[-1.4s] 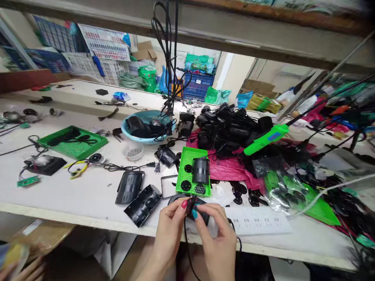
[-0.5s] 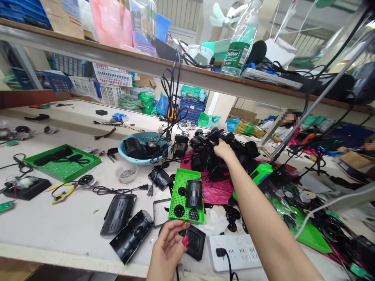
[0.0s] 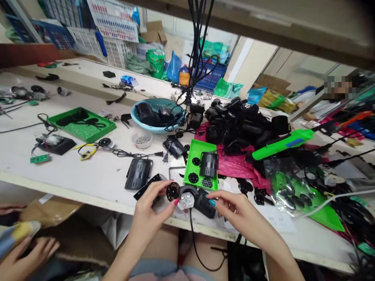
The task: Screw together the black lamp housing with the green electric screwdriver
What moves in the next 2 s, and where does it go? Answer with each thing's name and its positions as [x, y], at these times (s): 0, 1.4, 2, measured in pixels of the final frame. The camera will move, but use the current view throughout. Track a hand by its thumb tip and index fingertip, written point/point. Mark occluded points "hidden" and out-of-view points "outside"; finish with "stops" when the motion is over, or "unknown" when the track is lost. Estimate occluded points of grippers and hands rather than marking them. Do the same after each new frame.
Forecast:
black perforated round disc: [173, 192] hidden [190, 202]
left hand: [172, 199]/[173, 183] [192, 217]/[183, 182] [181, 211]/[188, 208]
right hand: [213, 205]/[206, 201] [194, 204]/[193, 211] [195, 205]/[195, 212]

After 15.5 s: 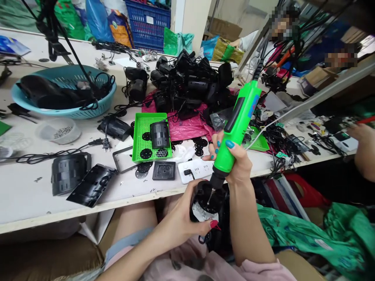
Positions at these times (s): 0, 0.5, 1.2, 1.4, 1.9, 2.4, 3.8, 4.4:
black lamp housing with cord: [206, 203] [204, 198] [203, 201] [207, 206] [199, 195] [199, 195] [171, 193] [169, 193]
green electric screwdriver: [237, 127] [235, 120] [233, 124] [233, 130] [233, 123] [229, 122] [206, 95] [206, 95]
left hand: [212, 220]/[205, 182] [212, 216]/[204, 179] [212, 219]/[204, 182] [214, 223]/[206, 185] [206, 210]/[197, 177] [206, 211]/[198, 177] [176, 192]/[171, 174] [174, 191]/[168, 175]
right hand: [226, 143]/[219, 140] [236, 143]/[220, 144] [229, 148]/[216, 146] [211, 154]/[214, 151] [231, 144]/[212, 142] [206, 145]/[211, 146] [191, 188]/[188, 182] [184, 194]/[175, 198]

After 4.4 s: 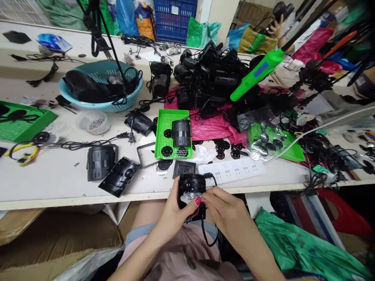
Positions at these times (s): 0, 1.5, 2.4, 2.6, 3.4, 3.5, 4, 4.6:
black lamp housing with cord: [192, 196] [182, 185] [180, 182] [176, 180] [174, 183] [172, 183] [157, 188] [156, 187]
left hand: [197, 196]/[191, 177] [187, 198]/[176, 168] [186, 193]/[172, 169] [184, 192]/[170, 168] [184, 193]/[168, 172] [183, 192]/[168, 173] [164, 192]/[160, 179] [162, 198]/[157, 173]
right hand: [208, 200]/[198, 202] [205, 211]/[207, 223] [200, 204]/[199, 203] [203, 206]/[199, 204] [193, 206]/[189, 211] [190, 207]/[186, 209] [180, 196]/[175, 196] [180, 146]/[174, 120]

